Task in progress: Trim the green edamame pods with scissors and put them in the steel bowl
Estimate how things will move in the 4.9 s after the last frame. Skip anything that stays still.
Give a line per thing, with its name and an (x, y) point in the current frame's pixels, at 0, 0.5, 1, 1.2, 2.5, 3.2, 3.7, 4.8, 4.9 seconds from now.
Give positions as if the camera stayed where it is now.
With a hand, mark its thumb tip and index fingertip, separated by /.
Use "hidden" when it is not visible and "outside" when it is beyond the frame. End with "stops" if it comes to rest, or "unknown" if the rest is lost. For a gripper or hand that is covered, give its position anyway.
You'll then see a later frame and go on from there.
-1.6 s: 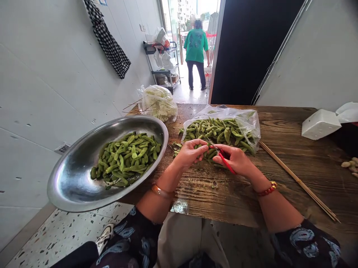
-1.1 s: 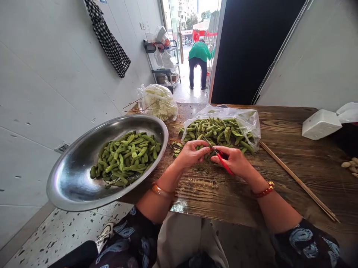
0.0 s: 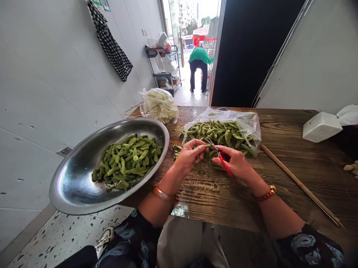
red-handled scissors: (220, 156) (220, 157) (222, 155) (229, 154) (228, 152) (221, 157) stops
green edamame pod: (204, 147) (205, 148) (205, 146) (193, 148) hidden hidden hidden hidden hidden
green edamame pod: hidden hidden hidden hidden (199, 150) (203, 147) (207, 151) stops
left hand: (209, 146)/(205, 146) (209, 146)/(205, 146) (207, 144)/(203, 145) (199, 139)/(197, 142) (201, 156)/(203, 153) (208, 145)/(204, 145) (216, 153)/(212, 152) stops
right hand: (213, 159)/(213, 149) (212, 159)/(213, 148) (214, 157)/(214, 148) (218, 152)/(218, 145) (218, 152)/(219, 144) (213, 161)/(213, 149) (212, 160)/(213, 150) stops

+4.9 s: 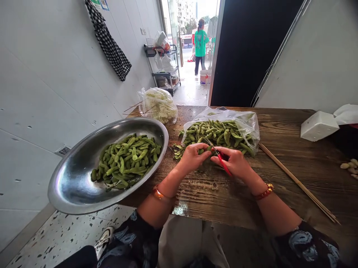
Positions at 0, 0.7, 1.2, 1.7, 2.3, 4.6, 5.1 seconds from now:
green edamame pod: (205, 150) (199, 144) (202, 145) (204, 146) (202, 147) hidden hidden
left hand: (213, 152)/(211, 154) (205, 143)/(202, 145) (204, 142)/(202, 145) (206, 144)/(204, 146) (203, 141)/(199, 145) unknown

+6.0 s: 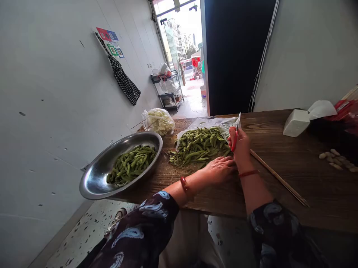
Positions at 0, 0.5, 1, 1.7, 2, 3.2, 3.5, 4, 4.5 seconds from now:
red-handled scissors: (235, 136) (233, 136) (233, 137) (230, 136) (224, 140) (206, 151) (206, 154) (206, 155) (207, 157)
green edamame pod: hidden hidden hidden hidden (194, 137) (194, 146) (196, 146) (196, 149) (197, 150)
left hand: (234, 177)/(238, 169) (211, 147)/(209, 137) (211, 147)/(210, 138) (198, 144)/(201, 142) (197, 140)/(197, 133) (197, 147)/(199, 146) (196, 145)/(200, 146) (201, 150)/(203, 149) (201, 150)/(204, 150)
right hand: (230, 128)/(230, 129) (228, 129)/(226, 129) (227, 129)/(226, 129) (225, 129)/(224, 129) (217, 134)/(217, 133) (202, 156)/(203, 146) (202, 156)/(202, 146) (201, 159)/(201, 146) (200, 159)/(200, 147)

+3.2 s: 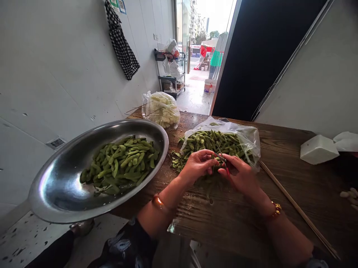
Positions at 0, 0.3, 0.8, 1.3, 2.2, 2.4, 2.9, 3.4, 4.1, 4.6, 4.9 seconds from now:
red-handled scissors: (225, 165) (225, 168) (225, 170) (225, 173) (223, 171) (222, 170) (231, 165) (226, 169) (225, 170) (225, 169) (237, 165)
green edamame pod: (214, 158) (217, 158) (214, 161) (216, 163) (215, 163) (215, 164) (206, 152) (212, 159) (215, 161) (212, 161) (206, 158)
left hand: (220, 161)/(218, 158) (219, 158)/(220, 157) (221, 163)/(221, 162) (223, 165)/(224, 164) (220, 165)/(216, 170) (221, 167)/(220, 170) (213, 155)/(208, 153) (217, 159)/(211, 158) (221, 163)/(219, 166) (217, 162)/(217, 163) (210, 158)/(210, 158)
right hand: (219, 170)/(220, 157) (218, 170)/(220, 156) (216, 174)/(219, 157) (216, 174)/(217, 158) (217, 175)/(215, 165) (216, 175)/(215, 162) (223, 165)/(223, 155) (217, 172)/(219, 158) (217, 173)/(216, 161) (220, 172)/(218, 162) (228, 162)/(227, 152)

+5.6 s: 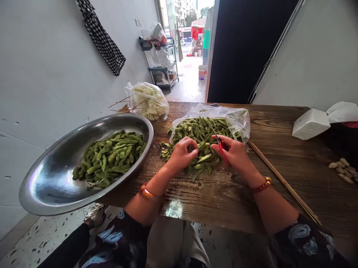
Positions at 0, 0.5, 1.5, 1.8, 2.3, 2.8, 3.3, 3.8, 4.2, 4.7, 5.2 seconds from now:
red-handled scissors: (220, 146) (218, 148) (211, 154) (211, 157) (214, 155) (211, 154) (210, 154) (219, 149) (218, 148) (214, 150) (213, 151)
green edamame pod: (193, 150) (200, 154) (197, 147) (198, 149) (195, 145) (193, 144) (194, 144) hidden hidden hidden hidden
left hand: (197, 151)/(198, 151) (206, 155)/(204, 156) (203, 146)/(204, 147) (205, 149)/(207, 149) (199, 143)/(197, 144) (194, 141)/(192, 141) (193, 140)/(191, 140) (192, 143)/(193, 141) (195, 147)/(197, 145) (197, 143)/(199, 141) (200, 146)/(198, 144)
right hand: (211, 147)/(212, 138) (210, 149)/(210, 136) (203, 159)/(204, 144) (202, 160)/(203, 145) (204, 155)/(204, 146) (202, 158)/(204, 145) (202, 156)/(204, 145) (210, 149)/(210, 141) (209, 149)/(210, 140) (206, 152)/(207, 142) (206, 154)/(207, 143)

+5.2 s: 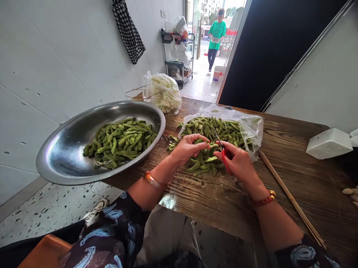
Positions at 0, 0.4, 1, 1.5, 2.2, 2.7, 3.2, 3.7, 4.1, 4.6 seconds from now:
red-handled scissors: (223, 152) (217, 154) (217, 156) (223, 152) (217, 155) (218, 155) (230, 150) (228, 150) (230, 148) (223, 153)
green edamame pod: (203, 143) (204, 145) (205, 146) (202, 140) (207, 145) (206, 143) (193, 144) hidden hidden hidden
left hand: (211, 144)/(208, 143) (213, 146)/(208, 145) (214, 147)/(213, 147) (208, 140)/(204, 140) (212, 145)/(209, 146) (208, 141)/(206, 141) (201, 138)/(200, 136) (216, 163)/(215, 161) (207, 149)/(208, 153) (209, 144)/(208, 148)
right hand: (215, 154)/(216, 143) (210, 159)/(212, 146) (210, 158)/(211, 147) (214, 152)/(216, 143) (210, 158)/(213, 146) (212, 155)/(213, 146) (221, 149)/(221, 140) (220, 149)/(220, 141) (221, 149)/(222, 139) (215, 154)/(217, 142)

